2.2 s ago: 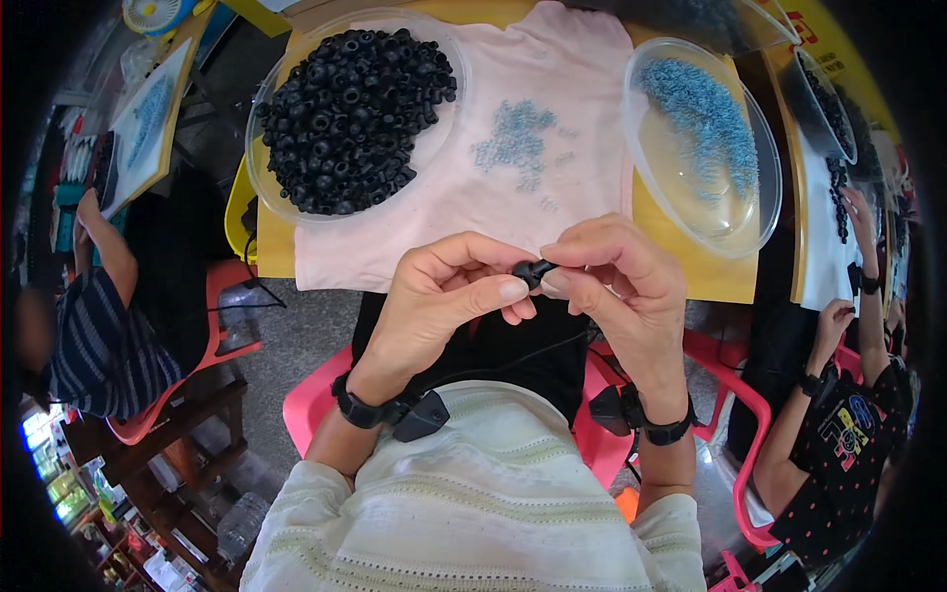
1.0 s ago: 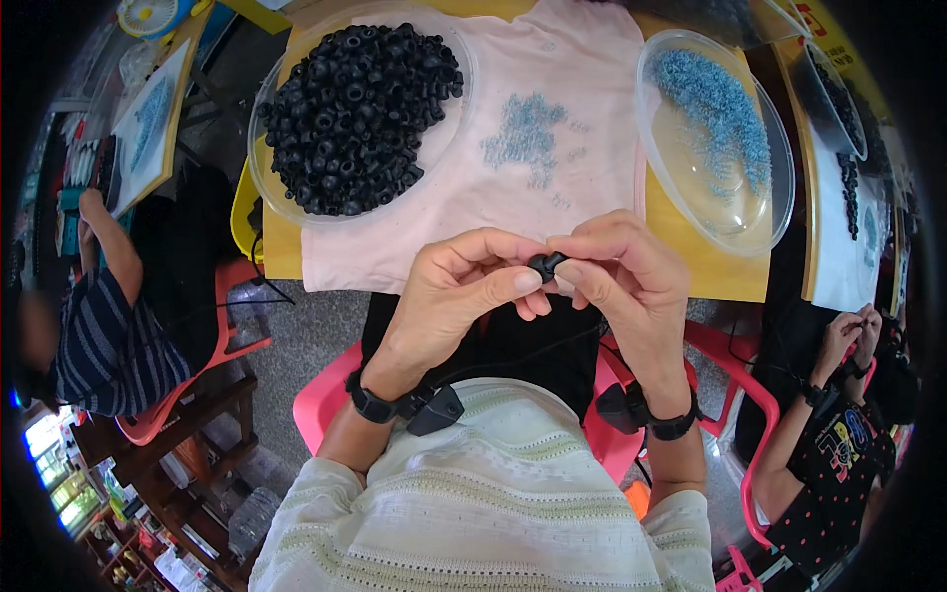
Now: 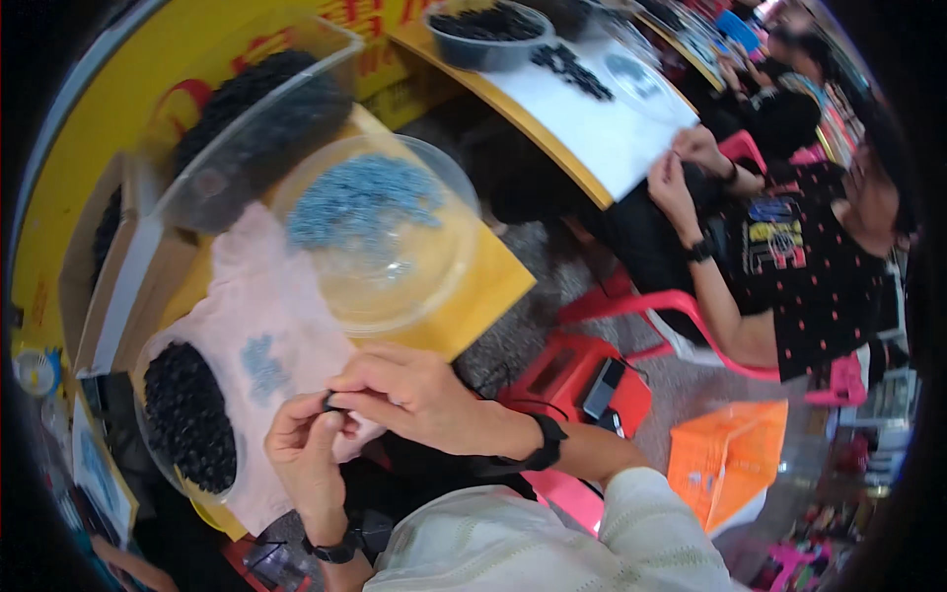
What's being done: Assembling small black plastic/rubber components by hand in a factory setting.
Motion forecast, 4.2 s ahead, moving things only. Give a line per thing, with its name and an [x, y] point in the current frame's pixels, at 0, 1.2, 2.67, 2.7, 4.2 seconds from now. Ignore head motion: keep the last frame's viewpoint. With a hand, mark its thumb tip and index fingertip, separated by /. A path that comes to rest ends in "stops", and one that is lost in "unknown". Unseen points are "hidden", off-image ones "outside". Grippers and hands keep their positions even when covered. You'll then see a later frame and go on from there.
black round plastic cap: [329, 403] [338, 430] [349, 448] stops
small black plastic insert: [337, 406] [333, 420] [344, 438] [345, 440] [348, 447]
left hand: [334, 414]/[324, 397] [335, 437]/[337, 428] [333, 454]/[345, 440] [334, 457]/[345, 442] [341, 455]/[350, 451]
right hand: [346, 402]/[343, 387] [358, 438]/[325, 411] [366, 451]/[344, 434] [367, 454]/[344, 437] [368, 466]/[338, 443]

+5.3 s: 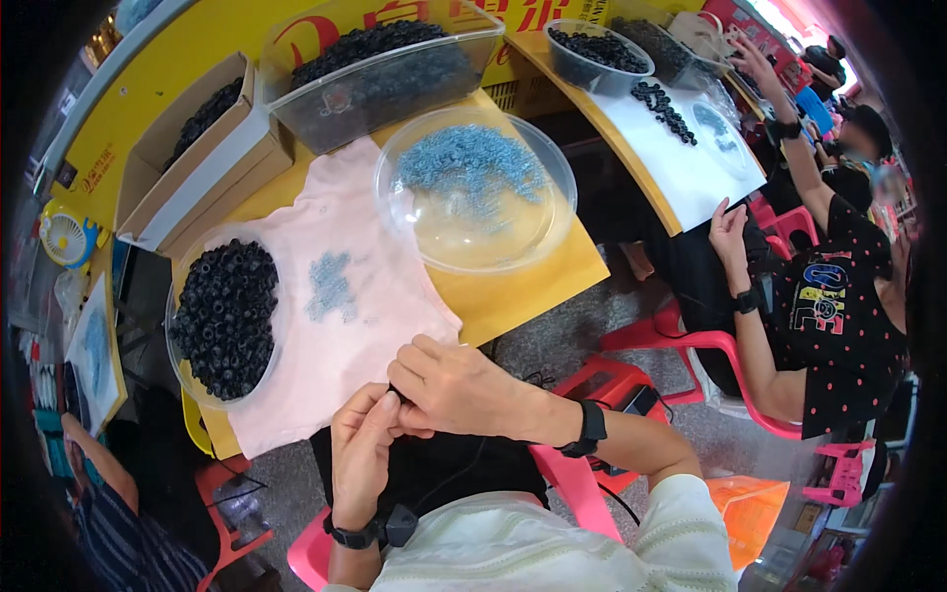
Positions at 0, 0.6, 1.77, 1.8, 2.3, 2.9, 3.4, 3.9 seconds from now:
black round plastic cap: [394, 391] hidden [367, 391] [363, 380] [354, 372] [385, 365] hidden hidden
left hand: [384, 392]/[410, 397] [375, 399]/[399, 410] [344, 404]/[375, 403] [335, 395]/[370, 388] [350, 381]/[351, 365] [383, 379]/[378, 354] [383, 374]/[380, 352] [396, 383]/[386, 360]
right hand: [402, 407]/[413, 385] [392, 414]/[403, 393] [370, 403]/[387, 388] [366, 389]/[383, 376] [374, 382]/[362, 352] [405, 360]/[396, 346] [340, 310]/[345, 269] [365, 304]/[360, 267]

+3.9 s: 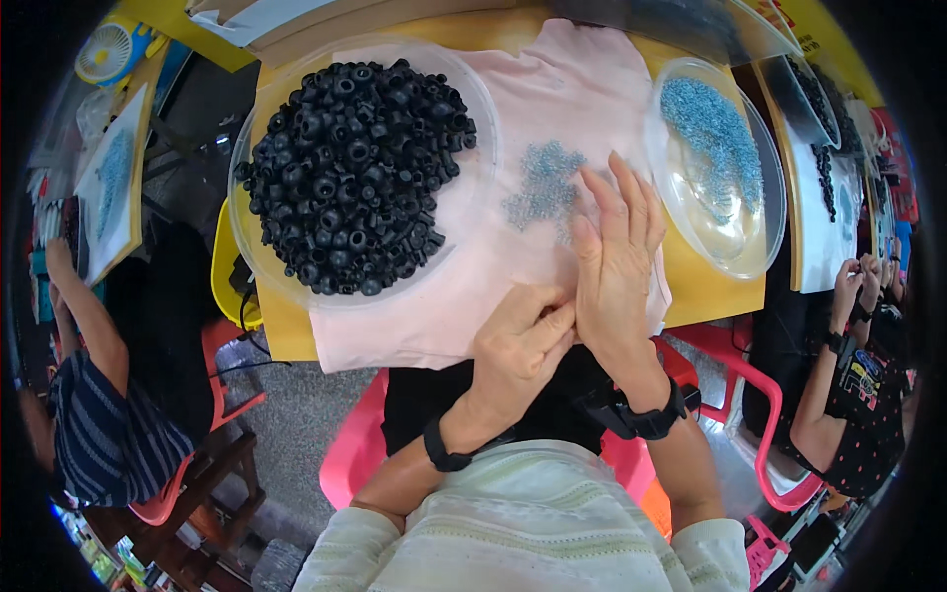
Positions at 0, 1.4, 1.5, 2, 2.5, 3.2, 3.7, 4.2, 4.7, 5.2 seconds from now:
black round plastic cap: hidden hidden hidden hidden hidden [572, 283] [570, 295] [582, 308] hidden hidden
left hand: [566, 326]/[578, 302] [641, 334]/[648, 317] [635, 326]/[642, 312] [634, 311]/[646, 298] [642, 325]/[647, 306] [569, 296]/[573, 242] [541, 294]/[550, 273] [561, 309]/[564, 300] [473, 283]/[504, 272] [369, 363]/[403, 337]

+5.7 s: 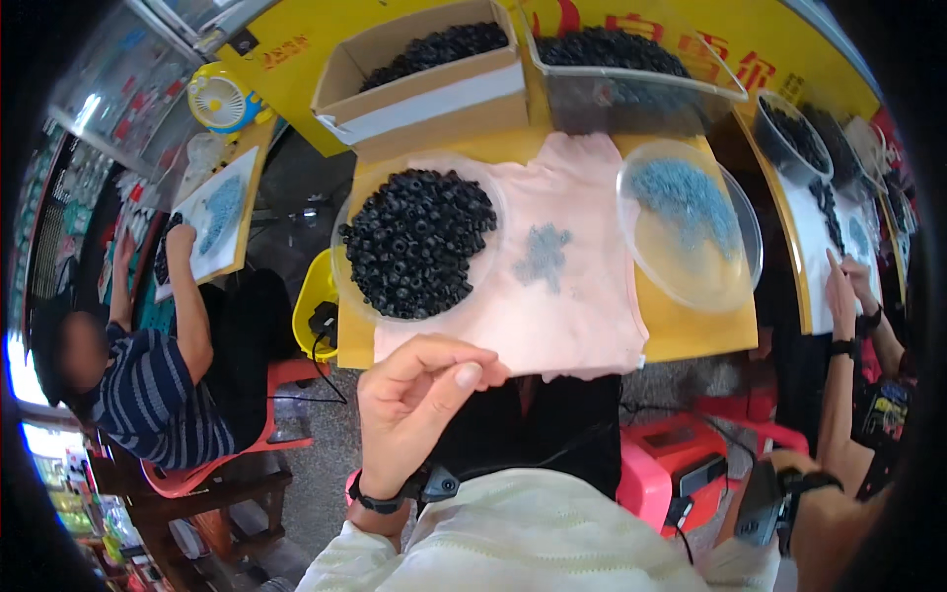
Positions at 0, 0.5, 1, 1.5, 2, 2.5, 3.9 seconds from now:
right hand: [806, 391]/[838, 299] [817, 364]/[851, 302] [778, 345]/[817, 286] [598, 318]/[600, 290] [560, 319]/[571, 303] [562, 309]/[568, 301] [569, 318]/[571, 314]

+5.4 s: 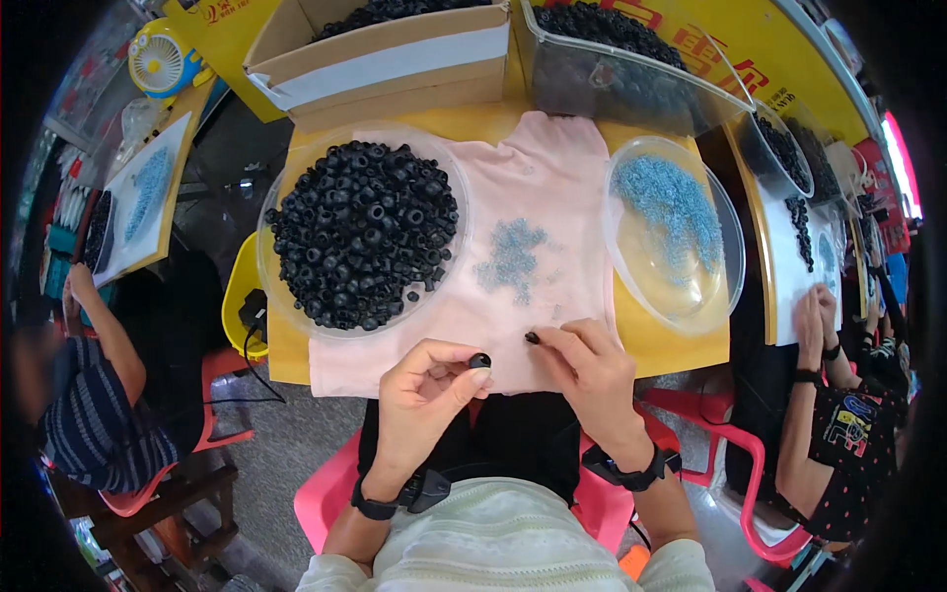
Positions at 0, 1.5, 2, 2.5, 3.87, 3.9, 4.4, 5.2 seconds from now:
black round plastic cap: [479, 363] [547, 418] [503, 381] [504, 377] [509, 414] [509, 413] [519, 398] [545, 380]
small black plastic insert: [533, 337] [533, 339] [533, 339] [537, 352] [523, 409] [523, 408] [530, 391] [555, 370]
left hand: [481, 375]/[475, 355] [536, 433]/[548, 401] [492, 387]/[502, 368] [494, 385]/[504, 362] [499, 427]/[507, 406] [498, 426]/[506, 405] [508, 410]/[511, 393] [529, 390]/[532, 378]
right hand: [548, 351]/[546, 328] [563, 429]/[567, 407] [566, 354]/[569, 332] [542, 367]/[541, 345] [531, 418]/[527, 398] [530, 417]/[526, 397] [539, 398]/[538, 378] [552, 399]/[562, 361]

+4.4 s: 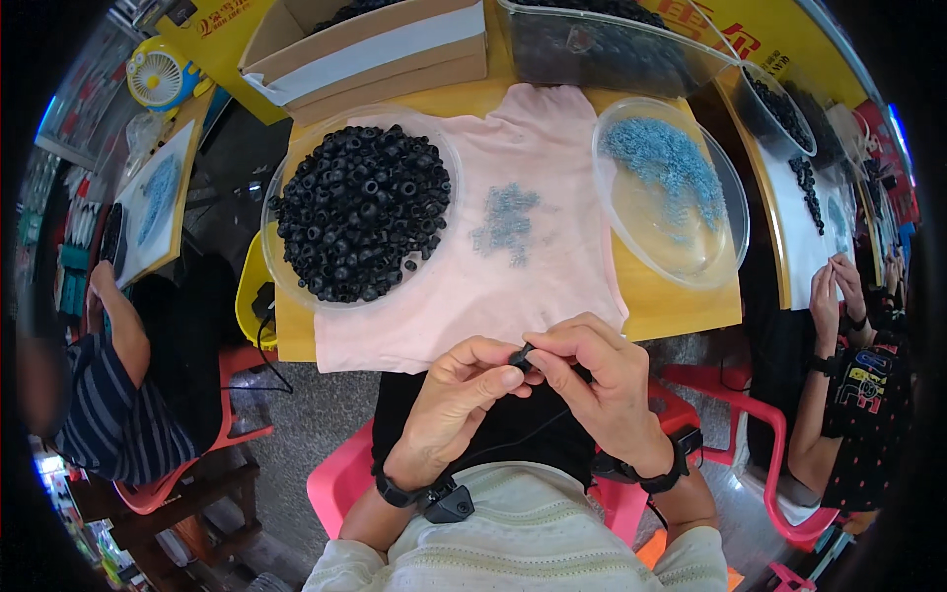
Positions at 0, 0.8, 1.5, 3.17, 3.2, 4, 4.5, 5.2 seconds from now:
black round plastic cap: [519, 360] [546, 342] hidden [548, 346] [548, 345] [538, 332] [543, 304] hidden
small black plastic insert: [528, 349] [554, 329] hidden [561, 333] [561, 332] [548, 321] hidden hidden
left hand: [508, 373]/[511, 355] [531, 353]/[533, 341] [525, 341]/[525, 333] [541, 364]/[546, 333] [542, 363]/[546, 332] [527, 333]/[546, 325] [499, 312]/[537, 304] [331, 234]/[341, 220]
right hand: [539, 358]/[536, 336] [555, 361]/[560, 319] [543, 359]/[558, 323] [565, 362]/[572, 330] [563, 365]/[571, 329] [548, 345]/[554, 313] [549, 319]/[559, 293] [661, 17]/outside

